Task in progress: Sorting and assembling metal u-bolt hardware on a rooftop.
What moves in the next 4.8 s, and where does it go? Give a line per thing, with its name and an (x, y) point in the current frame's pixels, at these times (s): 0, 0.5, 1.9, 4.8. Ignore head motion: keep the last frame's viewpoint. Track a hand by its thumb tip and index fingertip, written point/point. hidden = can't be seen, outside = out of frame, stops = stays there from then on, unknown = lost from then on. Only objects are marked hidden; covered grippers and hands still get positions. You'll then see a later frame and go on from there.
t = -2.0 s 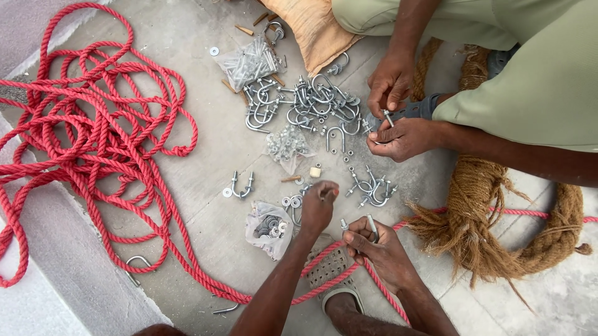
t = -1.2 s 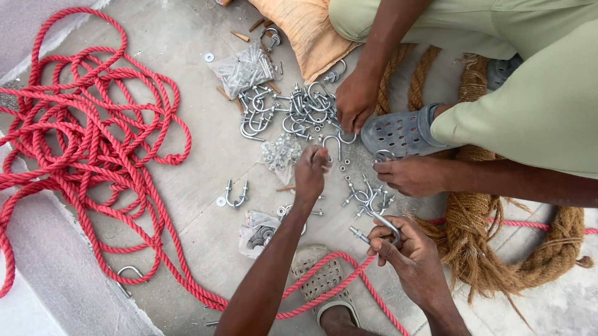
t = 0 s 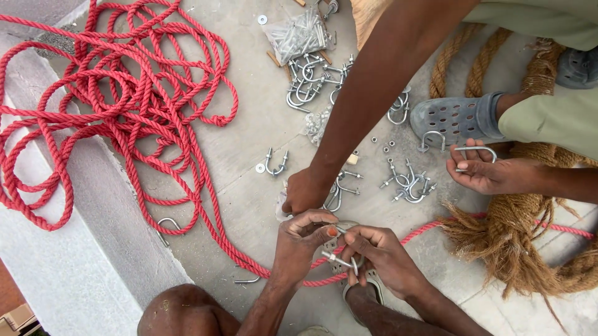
steel U-bolt: (346, 259) (357, 254) (347, 244) (335, 197)
left hand: (334, 228)/(335, 222) (324, 218)/(331, 199) (317, 228)/(344, 203) unknown
right hand: (351, 235)/(342, 248) (355, 245)/(351, 262) (344, 239)/(335, 248) (333, 207)/(337, 202)

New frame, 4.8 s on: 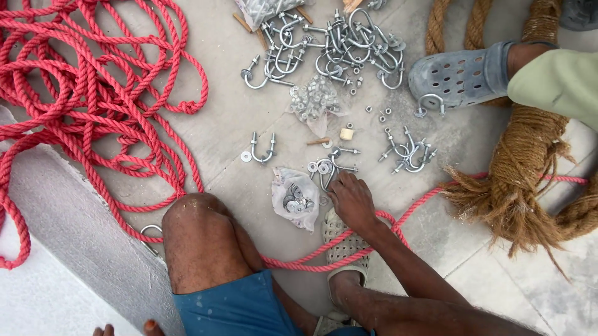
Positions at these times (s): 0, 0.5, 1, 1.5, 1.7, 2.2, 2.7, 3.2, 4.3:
steel U-bolt: (332, 185) (350, 190) (347, 189) (343, 134) (333, 125) (329, 190) (346, 189) (347, 185) (325, 203)
right hand: (330, 196)/(333, 190) (356, 192)/(362, 179) (352, 196)/(357, 184) (356, 133)/(348, 139) (345, 122)/(335, 127) (336, 200)/(337, 191) (343, 193)/(344, 182) (330, 190)/(343, 174) (331, 211)/(331, 196)

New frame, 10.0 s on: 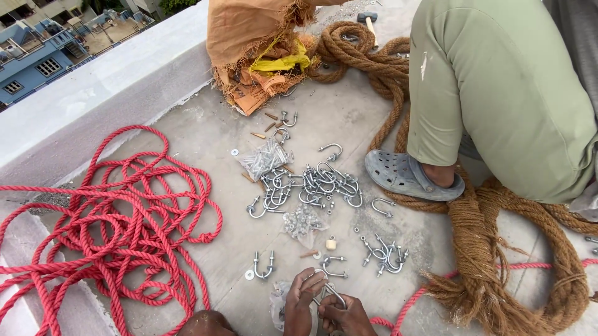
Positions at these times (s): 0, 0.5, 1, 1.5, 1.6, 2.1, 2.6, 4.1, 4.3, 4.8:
steel U-bolt: (333, 295) (338, 295) (340, 285) (338, 288) (338, 289) (352, 303) (358, 303) (411, 288) (399, 297) (366, 307)
left hand: (313, 297)/(314, 270) (323, 290)/(320, 266) (314, 275)/(321, 268) (327, 296)/(328, 283) (330, 299)/(330, 285) (335, 305)/(333, 293) (347, 309)/(346, 298) (335, 291)/(329, 281) (313, 291)/(311, 285) (337, 291)/(335, 289)
right hand: (320, 308)/(323, 308) (327, 302)/(325, 297) (328, 296)/(329, 295) (331, 299)/(333, 291) (332, 300)/(333, 291) (344, 312)/(340, 306) (347, 311)/(345, 304) (394, 291)/(393, 280) (398, 294)/(388, 282) (372, 289)/(359, 296)

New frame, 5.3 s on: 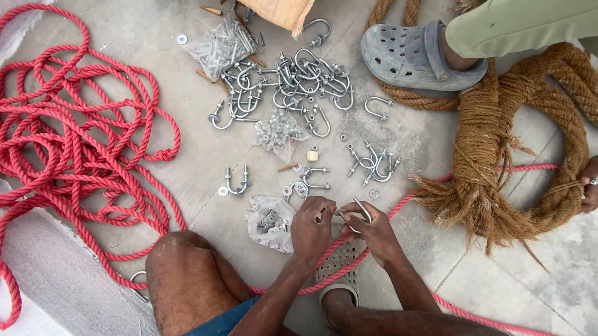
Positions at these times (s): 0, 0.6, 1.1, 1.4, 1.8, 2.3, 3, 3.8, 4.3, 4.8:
steel U-bolt: (358, 215) (376, 207) (376, 198) (383, 198) (369, 206) (336, 221) (330, 224) (338, 238) (336, 224) (334, 223)
small hex nut: hidden hidden hidden hidden (322, 188) (315, 214) (313, 213) (317, 236) (318, 220) hidden
left hand: (332, 207)/(335, 203) (314, 150)/(316, 141) (317, 148)/(320, 140) (339, 142)/(343, 133) (322, 182)/(325, 181) (312, 207)/(315, 218) (309, 215)/(317, 205) (311, 222)/(316, 211) (310, 219)/(322, 211) (311, 219)/(323, 204)
right hand: (347, 216)/(344, 212) (368, 215)/(370, 196) (368, 205)/(367, 193) (373, 205)/(372, 192) (356, 216)/(356, 204) (334, 227)/(333, 219) (326, 225)/(321, 233) (325, 239)/(320, 251) (324, 237)/(318, 246) (325, 224)/(325, 238)

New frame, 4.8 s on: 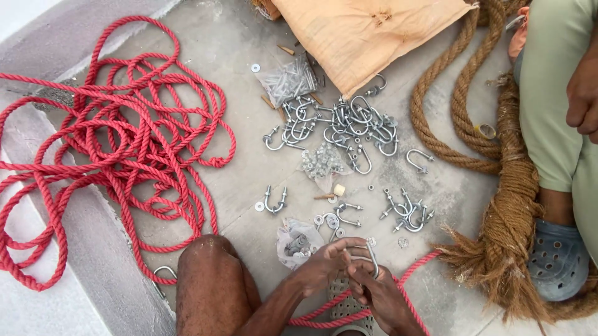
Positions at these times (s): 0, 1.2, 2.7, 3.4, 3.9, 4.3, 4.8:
steel U-bolt: (368, 261) (368, 262) (388, 268) (419, 270) outside (439, 325) outside
clear plastic bag of screws: (288, 80) (288, 80) (287, 81) (321, 148) (478, 329) (434, 322) (445, 324)
left hand: (349, 251)/(359, 241) (348, 258)/(358, 245) (275, 91)/(262, 99) (320, 146)/(310, 167) outside (403, 322)/(399, 325) (414, 306)/(415, 300)
right hand: (358, 260)/(355, 274) (354, 263)/(348, 272) (371, 265)/(367, 266) (401, 262)/(393, 270) (504, 331)/(486, 321) (439, 316)/(439, 311) outside/(485, 329)

